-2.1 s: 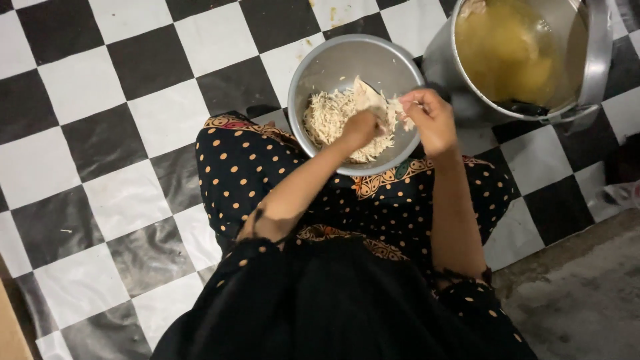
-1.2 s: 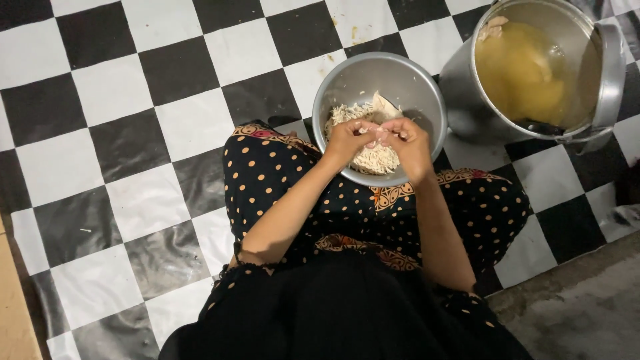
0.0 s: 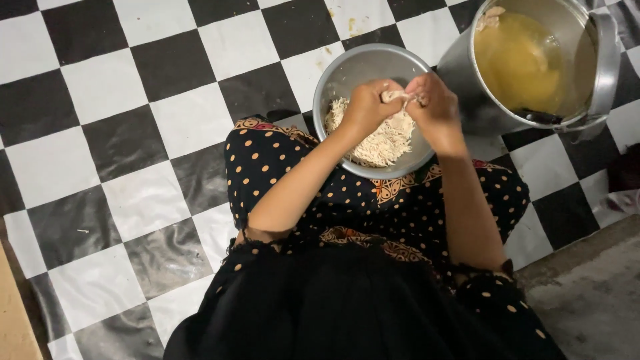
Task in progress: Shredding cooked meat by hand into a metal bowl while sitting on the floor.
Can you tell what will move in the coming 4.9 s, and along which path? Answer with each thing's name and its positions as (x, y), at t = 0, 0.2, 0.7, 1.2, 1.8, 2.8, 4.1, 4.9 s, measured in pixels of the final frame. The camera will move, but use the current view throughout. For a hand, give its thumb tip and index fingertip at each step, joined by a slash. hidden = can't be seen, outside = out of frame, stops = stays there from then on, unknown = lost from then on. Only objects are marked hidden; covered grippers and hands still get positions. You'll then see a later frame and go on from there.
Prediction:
small strip of cooked meat: (396, 96) (400, 91) (391, 104) (384, 107) stops
left hand: (405, 101)/(403, 93) (403, 94)/(403, 86) (388, 108)/(390, 98) (384, 118)/(383, 104) (383, 110)/(382, 102) (383, 112)/(382, 103) (383, 112)/(379, 93) (386, 118)/(385, 102)
right hand: (409, 101)/(407, 92) (422, 96)/(416, 92) (401, 108)/(401, 100) (393, 117)/(396, 102) (402, 112)/(398, 105) (394, 116)/(392, 105) (399, 117)/(394, 110) (391, 119)/(392, 109)

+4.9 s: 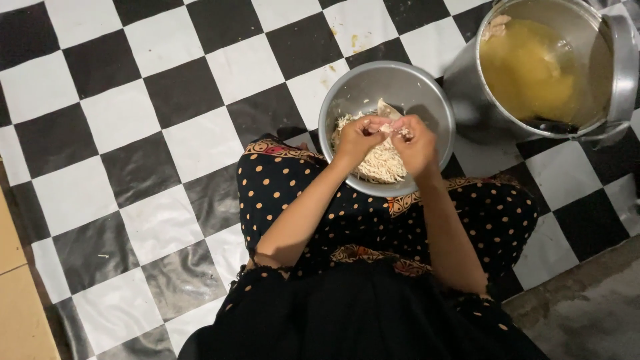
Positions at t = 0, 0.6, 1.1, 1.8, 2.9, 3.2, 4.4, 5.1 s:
large chunk of cooked meat: (387, 109) (387, 109) (387, 109) (387, 109) (387, 109) (387, 109) (387, 109) (395, 120)
left hand: (389, 137)/(387, 120) (385, 137)/(387, 123) (381, 138)/(384, 122) (382, 139)/(384, 128) (382, 137)/(384, 120) (385, 131)/(386, 111) (384, 106)/(385, 111) (399, 116)/(390, 114)
right hand: (394, 137)/(394, 128) (395, 131)/(392, 126) (401, 131)/(397, 121) (388, 140)/(389, 127) (399, 134)/(392, 129) (398, 130)/(393, 122) (387, 147)/(382, 140) (405, 135)/(413, 115)

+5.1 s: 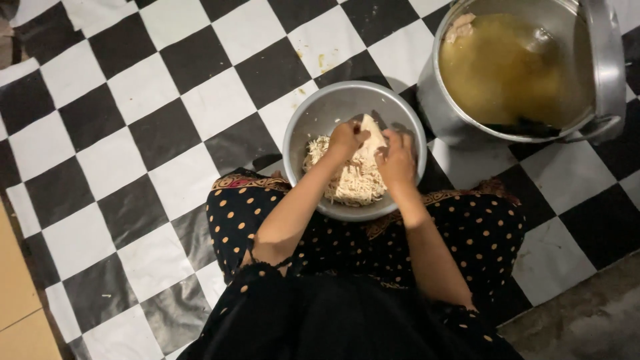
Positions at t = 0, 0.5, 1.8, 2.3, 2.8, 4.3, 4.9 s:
large chunk of cooked meat: (371, 138) (381, 145) (382, 145) (383, 150) (370, 142) stops
left hand: (371, 135)/(364, 133) (357, 143)/(360, 142) (364, 150)/(369, 141) (357, 154)/(363, 145) (361, 151)/(360, 142) (360, 150)/(359, 144) (354, 152)/(353, 151)
right hand: (379, 154)/(385, 133) (380, 156)/(381, 131) (375, 150)/(375, 133) (387, 145)/(382, 131) (364, 156)/(364, 147) (364, 158)/(365, 144) (366, 153)/(363, 147)

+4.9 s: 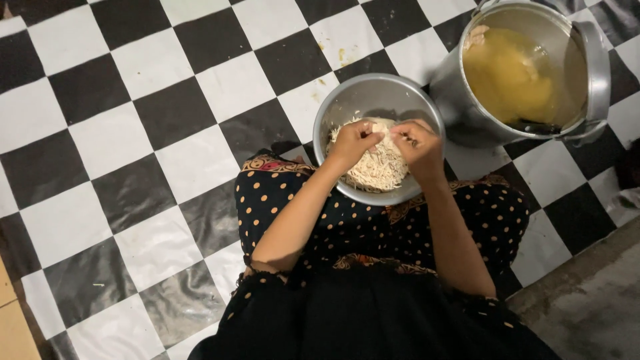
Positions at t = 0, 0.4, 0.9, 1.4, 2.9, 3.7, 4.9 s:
left hand: (380, 137)/(378, 137) (382, 138)/(375, 135) (380, 140)/(377, 138) (380, 142)/(378, 135) (385, 144)/(379, 141) (382, 143)/(384, 132) (385, 140)/(384, 121)
right hand: (393, 138)/(391, 133) (397, 137)/(391, 131) (389, 141)/(388, 134) (390, 142)/(390, 133) (408, 136)/(402, 124) (396, 140)/(392, 135) (404, 136)/(400, 130)

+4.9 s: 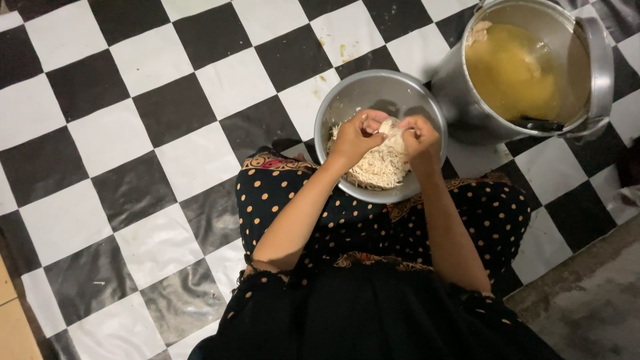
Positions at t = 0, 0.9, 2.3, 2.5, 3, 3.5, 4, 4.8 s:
right hand: (406, 135)/(401, 128) (409, 136)/(400, 132) (411, 133)/(403, 126) (395, 141)/(394, 131) stops

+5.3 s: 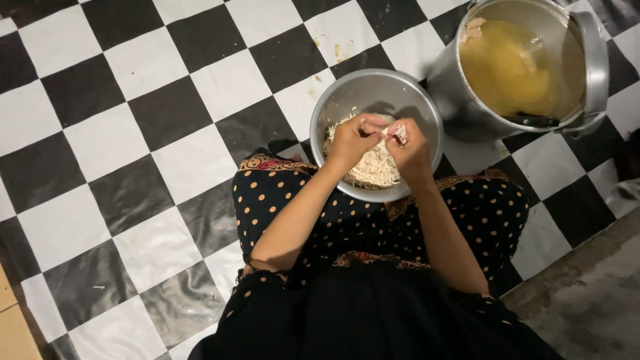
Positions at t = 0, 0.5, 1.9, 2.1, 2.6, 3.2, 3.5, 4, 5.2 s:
small morsel of cooked meat: hidden hidden hidden hidden (400, 142) (394, 139) (391, 137) (386, 135) (379, 129)
left hand: (381, 137)/(382, 123) (382, 136)/(384, 121) (382, 138)/(380, 107) (379, 130)/(378, 97) (366, 126)/(364, 117) (389, 141)/(388, 136) (387, 140)/(385, 140) (377, 142)/(377, 138) (371, 139)/(371, 131)
right hand: (388, 141)/(388, 133) (389, 137)/(389, 129) (392, 133)/(391, 124) (393, 131)/(391, 121) (413, 120)/(411, 112) (418, 128)/(414, 121) (419, 131)/(414, 122) (389, 140)/(390, 121) (396, 135)/(391, 128)

